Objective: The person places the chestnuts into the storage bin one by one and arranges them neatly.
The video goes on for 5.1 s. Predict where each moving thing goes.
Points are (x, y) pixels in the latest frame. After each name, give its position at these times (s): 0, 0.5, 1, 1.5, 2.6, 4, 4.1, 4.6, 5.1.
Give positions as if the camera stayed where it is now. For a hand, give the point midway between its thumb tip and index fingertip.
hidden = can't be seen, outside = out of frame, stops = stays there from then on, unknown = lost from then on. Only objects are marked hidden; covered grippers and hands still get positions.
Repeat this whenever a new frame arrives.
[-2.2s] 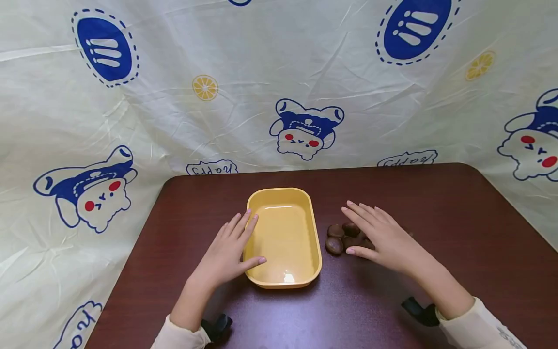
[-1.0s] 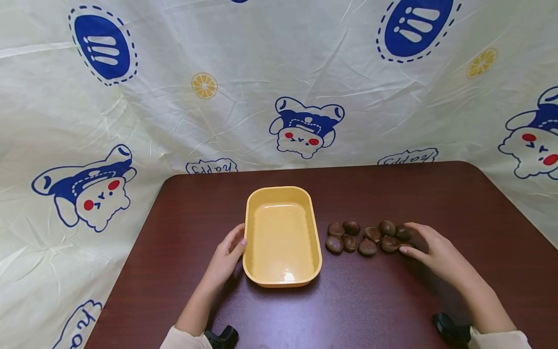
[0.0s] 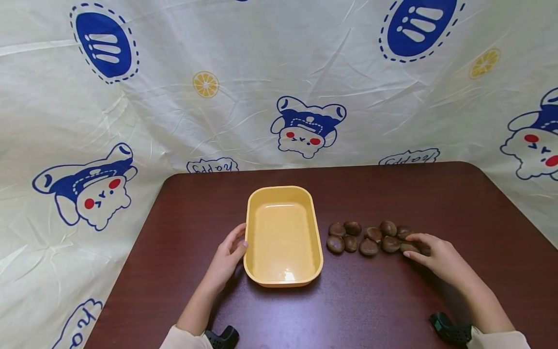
brown chestnut: (409, 248) (399, 237) (356, 226) (312, 228) (264, 266) (265, 270) stops
right hand: (411, 243) (401, 233) (362, 224) (316, 230) (270, 266) (286, 240) (293, 237) (349, 230) (390, 228)

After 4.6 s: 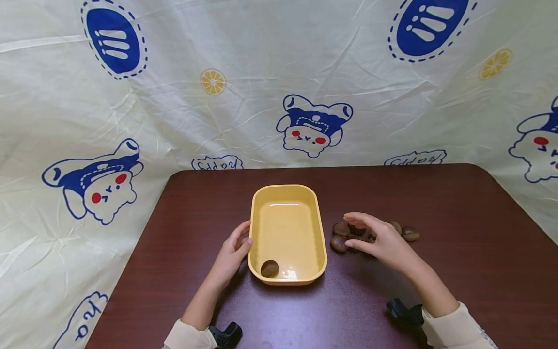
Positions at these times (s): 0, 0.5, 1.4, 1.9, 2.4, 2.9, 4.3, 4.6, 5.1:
brown chestnut: (395, 246) (395, 246) (393, 246) (394, 243) (376, 229) (338, 216) (267, 247) (266, 251) (264, 252)
right hand: (354, 229) (396, 229) (396, 240) (398, 238) (382, 226) (341, 215) (273, 247) stops

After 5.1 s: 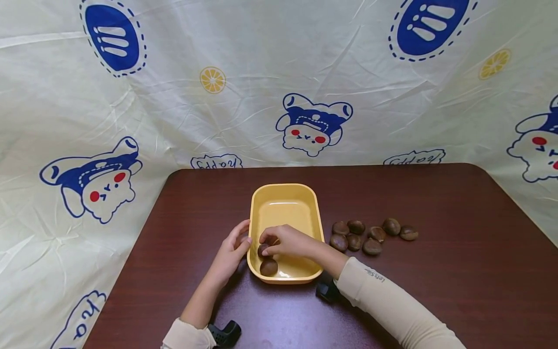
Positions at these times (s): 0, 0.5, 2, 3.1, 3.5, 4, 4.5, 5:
brown chestnut: (371, 247) (371, 247) (371, 247) (371, 246) (371, 246) (369, 238) (351, 225) (314, 221)
right hand: (272, 248) (272, 240) (355, 217) (374, 241) (374, 243) (372, 236) (356, 224) (319, 219)

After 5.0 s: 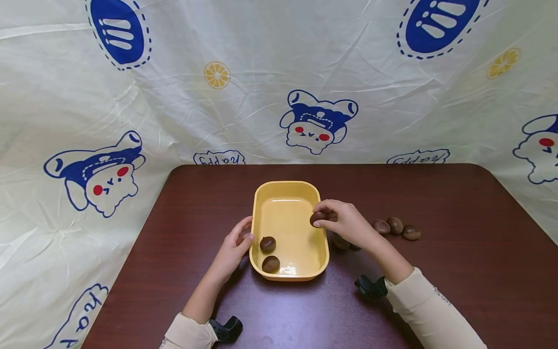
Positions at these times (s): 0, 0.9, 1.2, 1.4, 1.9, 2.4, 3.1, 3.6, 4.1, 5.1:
brown chestnut: (317, 219) (276, 224) (269, 228) (267, 232) stops
right hand: (322, 217) (282, 223) (276, 224) (275, 229) (276, 229) (277, 222) (300, 209) (341, 212) (363, 229) (361, 239)

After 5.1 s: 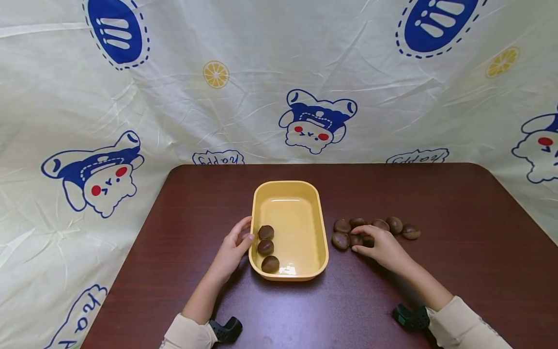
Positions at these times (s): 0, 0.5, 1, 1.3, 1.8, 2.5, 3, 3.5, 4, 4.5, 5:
brown chestnut: (356, 240) (357, 238) (354, 228) (344, 220) (314, 213) (281, 212) (271, 215) (269, 221) stops
right hand: (360, 239) (363, 235) (360, 225) (349, 218) (320, 214) (287, 212) (278, 213) (276, 218) (276, 218) (281, 209) (304, 194)

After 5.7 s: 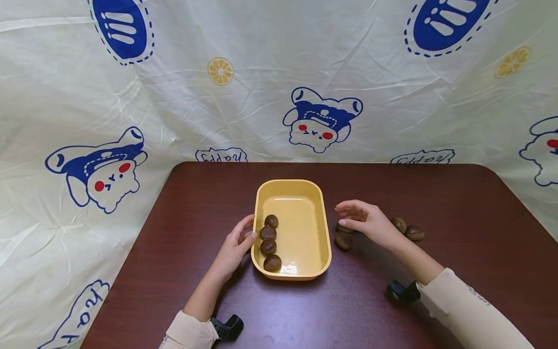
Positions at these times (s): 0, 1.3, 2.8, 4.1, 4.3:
brown chestnut: (344, 240) (344, 241) (306, 206) (276, 207) (275, 207)
right hand: (346, 214) (349, 237) (312, 205) (284, 204) (284, 204)

